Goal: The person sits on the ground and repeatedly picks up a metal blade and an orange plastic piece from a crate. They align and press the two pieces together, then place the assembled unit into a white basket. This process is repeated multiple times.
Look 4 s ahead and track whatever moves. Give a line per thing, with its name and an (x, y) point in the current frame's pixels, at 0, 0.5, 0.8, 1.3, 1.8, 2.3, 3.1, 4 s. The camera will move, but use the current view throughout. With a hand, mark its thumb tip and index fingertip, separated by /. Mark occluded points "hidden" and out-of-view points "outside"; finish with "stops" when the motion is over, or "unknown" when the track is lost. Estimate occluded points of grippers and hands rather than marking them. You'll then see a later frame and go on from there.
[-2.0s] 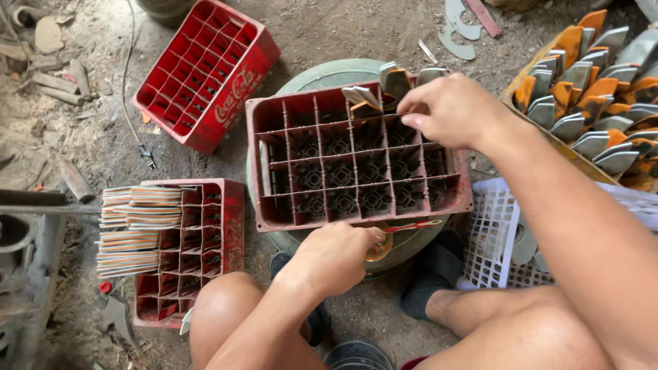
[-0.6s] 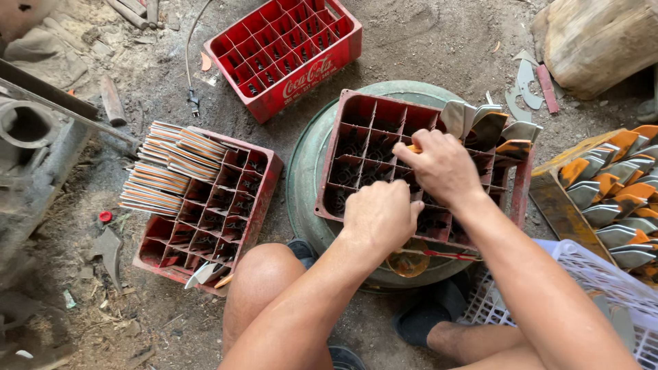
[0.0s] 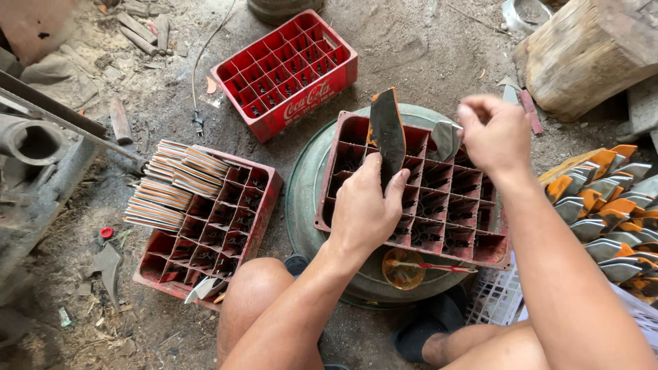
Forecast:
orange curved plastic piece: (388, 132) (399, 134) (400, 135) (403, 141) (429, 154) (436, 158) (434, 158) (440, 167)
gray curved blade: (445, 139) (444, 135) (442, 143) (456, 144) (443, 154) (447, 157) (439, 158) (433, 155)
left hand: (406, 172)/(390, 168) (412, 175)/(394, 173) (410, 176)/(397, 170) (412, 186)/(406, 170) (432, 201)/(429, 173) (434, 205)/(433, 180) (435, 204)/(432, 193) (434, 190)/(425, 179)
right hand: (458, 112)/(453, 107) (446, 137)/(454, 124) (445, 143)/(453, 142) (469, 110)/(462, 86) (441, 149)/(429, 111) (450, 150)/(433, 112) (436, 155)/(427, 113) (455, 123)/(461, 102)

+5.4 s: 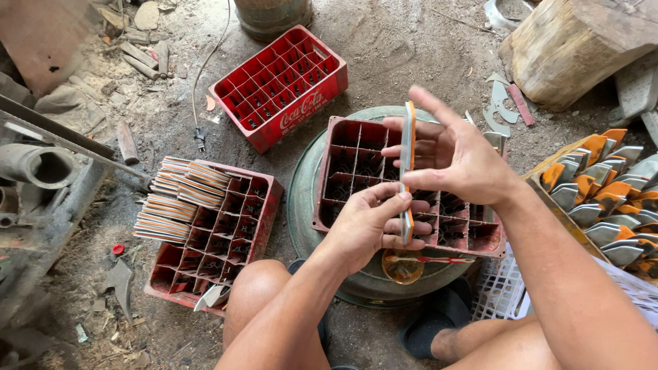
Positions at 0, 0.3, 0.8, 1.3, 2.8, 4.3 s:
orange curved plastic piece: (410, 170) (412, 172) (409, 175) (412, 195) (354, 165) (386, 169)
gray curved blade: (406, 168) (407, 168) (405, 173) (408, 195) (351, 165) (382, 170)
gray curved blade: hidden hidden hidden hidden (457, 117) (390, 169)
left hand: (406, 192)/(416, 190) (404, 195)/(410, 188) (405, 195)/(412, 194) (396, 188)/(413, 224) (358, 168)/(366, 158) (385, 175)/(391, 162)
right hand: (409, 170)/(406, 96) (415, 146)/(398, 117) (407, 148)/(394, 124) (437, 100)/(409, 153) (443, 84)/(453, 65) (384, 146)/(377, 116)

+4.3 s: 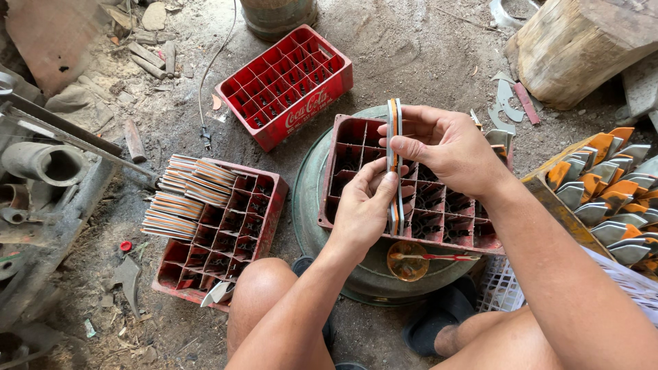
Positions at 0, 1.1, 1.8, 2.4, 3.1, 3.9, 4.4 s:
orange curved plastic piece: (395, 168) (394, 172) (405, 171) (422, 189) (416, 214) (411, 197) (405, 208)
gray curved blade: (391, 168) (391, 172) (401, 171) (418, 189) (412, 213) (407, 197) (400, 208)
gray curved blade: (399, 168) (398, 172) (409, 171) (426, 189) (420, 214) (415, 198) (409, 208)
left hand: (394, 173)/(400, 160) (398, 175)/(408, 169) (408, 185)/(412, 174) (424, 204)/(428, 192) (407, 197)/(420, 237) (396, 189)/(411, 225) (383, 186)/(406, 219)
right hand: (394, 144)/(387, 114) (393, 181)/(391, 97) (431, 135)/(411, 86) (435, 82)/(428, 132) (414, 90)/(421, 154) (438, 80)/(395, 137) (392, 110)/(395, 146)

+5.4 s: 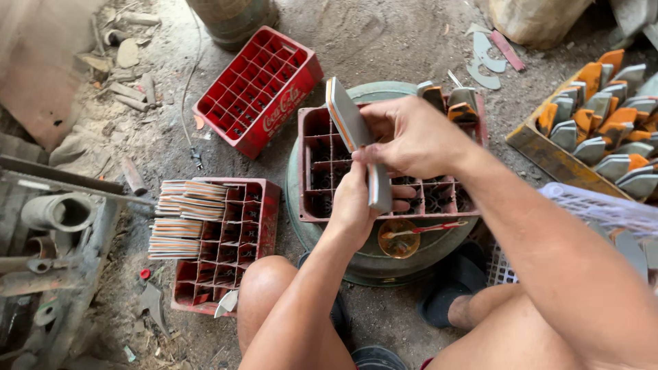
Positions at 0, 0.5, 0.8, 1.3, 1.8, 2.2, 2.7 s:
orange curved plastic piece: (359, 146) (617, 167) (638, 256) (615, 263) (599, 260) (599, 258) (603, 252)
gray curved blade: (355, 147) (614, 169) (635, 257) (614, 263) (598, 260) (597, 258) (601, 253)
gray curved blade: (364, 144) (622, 163) (643, 252) (618, 261) (602, 258) (601, 257) (605, 251)
left hand: (355, 156)/(390, 168) (395, 206)/(405, 220) (399, 210)/(404, 222) (391, 217)/(384, 227) (391, 226)/(377, 231) (393, 231)/(375, 232) (397, 235)/(382, 228)
right hand: (361, 154)/(348, 123) (617, 180)/(632, 146) (633, 258)/(650, 241) (608, 266)/(633, 261) (598, 263)/(619, 256) (598, 261)/(619, 253) (605, 255)/(624, 252)

